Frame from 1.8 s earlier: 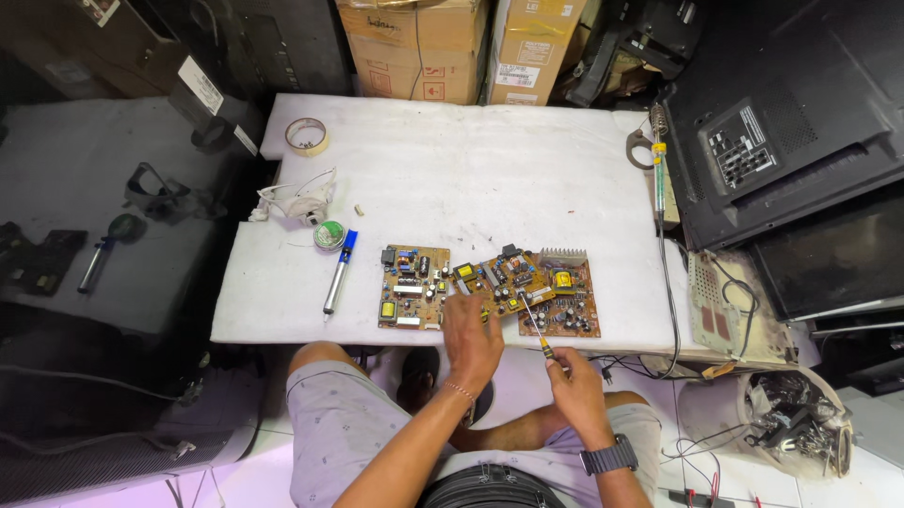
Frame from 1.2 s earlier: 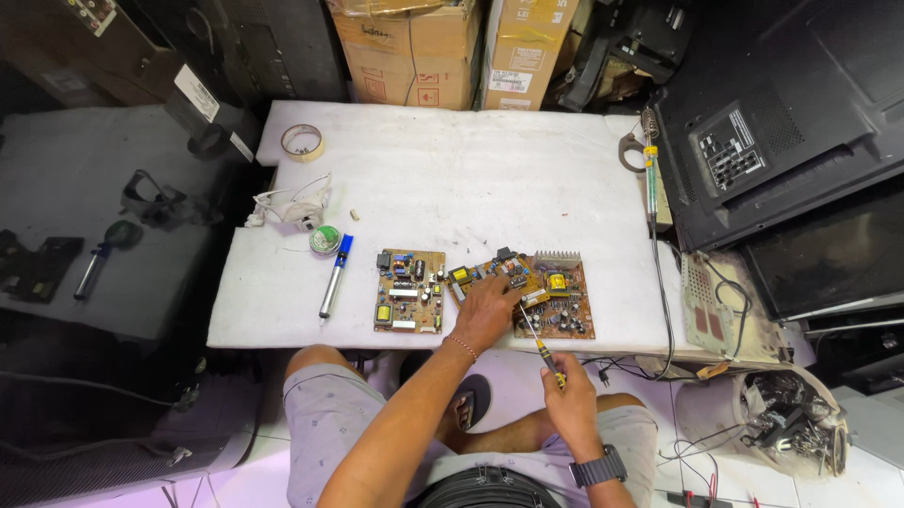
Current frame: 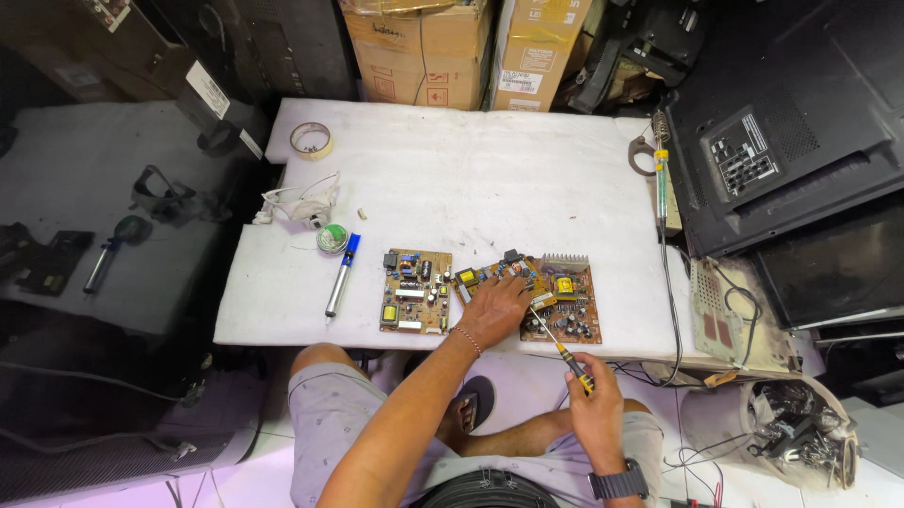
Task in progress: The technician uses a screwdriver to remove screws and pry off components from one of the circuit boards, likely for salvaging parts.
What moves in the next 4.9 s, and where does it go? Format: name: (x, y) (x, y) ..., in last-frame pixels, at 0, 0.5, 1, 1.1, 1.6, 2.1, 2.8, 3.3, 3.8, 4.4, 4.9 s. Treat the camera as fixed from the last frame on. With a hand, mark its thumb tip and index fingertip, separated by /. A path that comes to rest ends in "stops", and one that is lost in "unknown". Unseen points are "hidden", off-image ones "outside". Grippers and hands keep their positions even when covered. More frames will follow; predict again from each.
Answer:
right hand: (571, 377)/(573, 358) (567, 379)/(567, 363) (558, 371)/(558, 359) (555, 370)/(556, 359) (555, 372)/(555, 360) (555, 372)/(555, 360) (558, 375)/(558, 361) (557, 373)/(557, 358) (564, 368)/(546, 369) (572, 371)/(572, 346) (558, 370)/(554, 360)

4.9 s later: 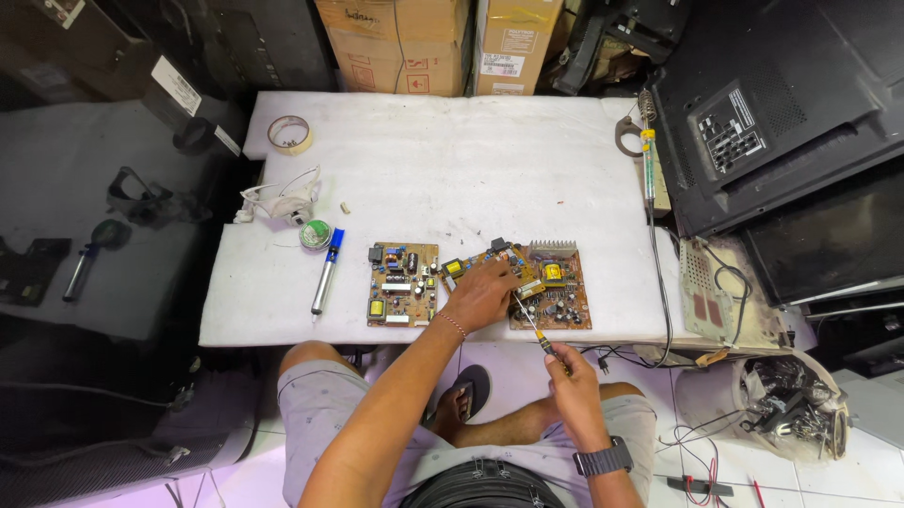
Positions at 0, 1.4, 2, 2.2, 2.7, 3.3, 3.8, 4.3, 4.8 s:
yellow and black screwdriver: (541, 337) (542, 337) (543, 335) (544, 335) (542, 337) (549, 358) (550, 358) (543, 364) (535, 351)
left hand: (505, 289)/(515, 289) (511, 292)/(514, 288) (500, 287)/(517, 282) (503, 288)/(512, 288) (510, 292)/(510, 288) (507, 288)/(509, 294) (473, 252)/(468, 258) (448, 234)/(454, 228) (463, 298)/(463, 301)
right hand: (549, 357)/(545, 347) (546, 355)/(549, 348) (547, 357)/(553, 347) (549, 358)/(555, 345) (549, 360)/(554, 349) (555, 379)/(558, 367) (556, 380)/(559, 368) (550, 385)/(553, 373) (542, 370)/(539, 364)

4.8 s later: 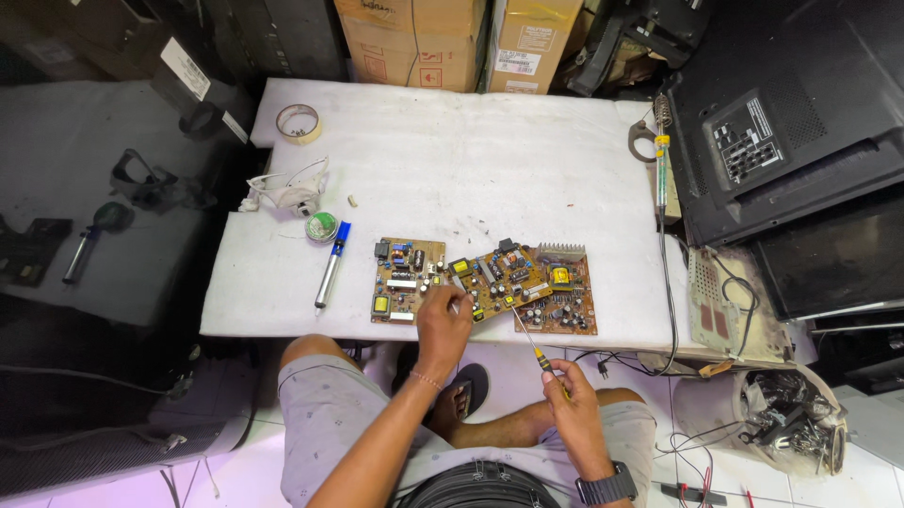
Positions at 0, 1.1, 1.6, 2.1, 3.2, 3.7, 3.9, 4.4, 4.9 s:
yellow and black screwdriver: (540, 356) (533, 332) (535, 336) (573, 347) (528, 341) (547, 334) (559, 329) stops
tan circuit board with yellow transformer: (499, 281) (498, 283) (502, 276) (507, 290) (464, 261) (493, 279) (497, 285) stops
left hand: (468, 299)/(469, 302) (479, 302)/(482, 295) (484, 309)/(483, 293) (456, 311)/(455, 321) (449, 300)/(451, 275) (456, 294)/(466, 277) (452, 294)/(453, 292) stops
right hand: (545, 375)/(542, 369) (550, 360)/(542, 343) (552, 364)/(545, 345) (601, 389)/(595, 355) (555, 380)/(550, 344) (571, 374)/(567, 338) (589, 371)/(579, 336) (600, 371)/(594, 339) (596, 372)/(587, 340)

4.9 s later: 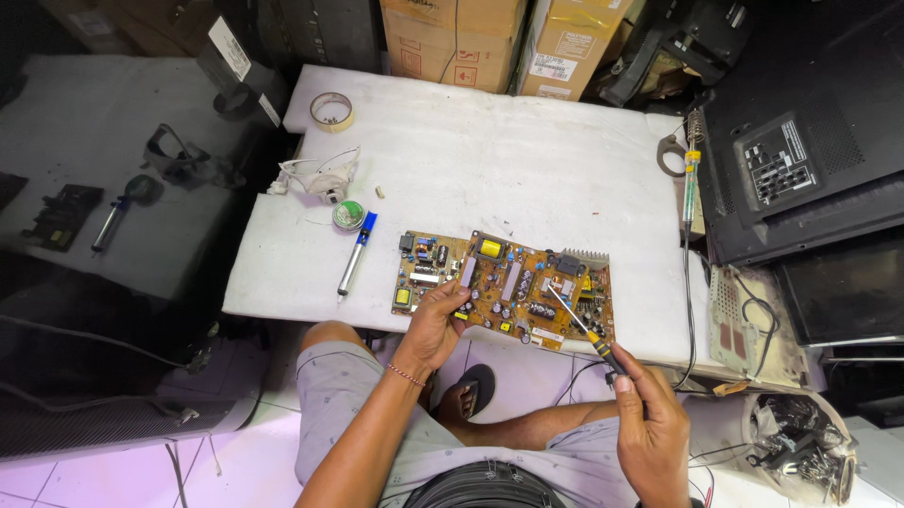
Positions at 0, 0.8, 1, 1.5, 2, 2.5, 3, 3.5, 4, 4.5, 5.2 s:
yellow and black screwdriver: (593, 337) (587, 355) (586, 354) (590, 347) (587, 289) (578, 277) (606, 276) (611, 277) (603, 280) (594, 280) (605, 298)
tan circuit board with yellow transformer: (518, 291) (504, 277) (500, 276) (490, 258) (460, 260) (441, 267) (486, 274) (500, 282) (524, 283) stops
tan circuit board with yellow transformer: (431, 274) (431, 274) (431, 274) (431, 274) (431, 274) (431, 274) (431, 274) (431, 274) (431, 274) (437, 278) (499, 281)
left hand: (472, 291)/(473, 289) (464, 283)/(467, 290) (462, 282)/(467, 288) (466, 300)/(469, 278) (444, 288)/(443, 273) (444, 298)/(437, 268) (505, 315)/(480, 281) (511, 323)/(504, 317) (456, 297)/(449, 281) (436, 280)/(411, 274) (476, 291)/(465, 279)
right hand: (623, 381)/(616, 348) (622, 389)/(610, 361) (620, 390)/(609, 362) (621, 385)/(613, 355) (599, 320)/(599, 297) (594, 301)/(592, 281) (612, 304)/(615, 292) (612, 305)/(617, 295) (608, 306)/(612, 297) (607, 305)/(610, 295) (615, 313)/(614, 300)

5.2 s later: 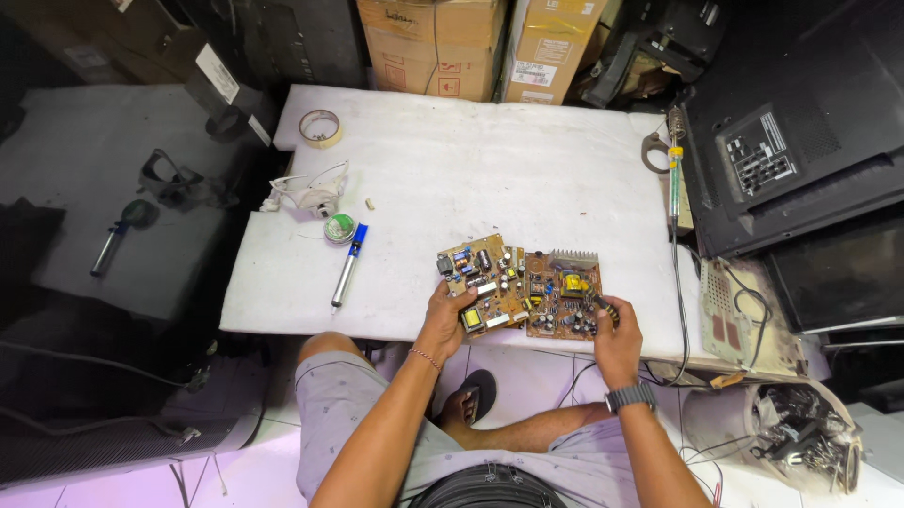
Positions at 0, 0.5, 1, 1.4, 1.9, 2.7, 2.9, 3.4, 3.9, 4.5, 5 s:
yellow and black screwdriver: (595, 296) (537, 328) (528, 337) (522, 337) stops
left hand: (468, 295)/(456, 285) (480, 280)/(483, 266) (493, 288)/(470, 273) (489, 282)/(485, 268) stops
right hand: (605, 310)/(604, 297) (562, 357)/(554, 343) (551, 363)/(541, 350) (543, 366)/(535, 351) stops

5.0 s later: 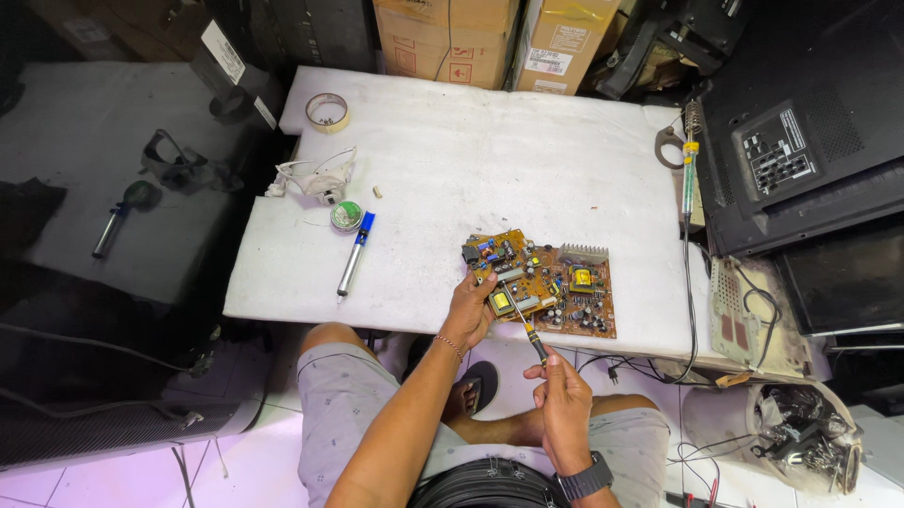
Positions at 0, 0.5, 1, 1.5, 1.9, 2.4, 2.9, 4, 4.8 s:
right hand: (554, 356)/(542, 345) (554, 357)/(541, 347) (554, 356)/(542, 346) (550, 359)/(546, 343) (536, 364)/(541, 342) (536, 362)/(541, 343) (541, 362)/(538, 353) (538, 353)/(534, 340) (531, 340)/(519, 338)

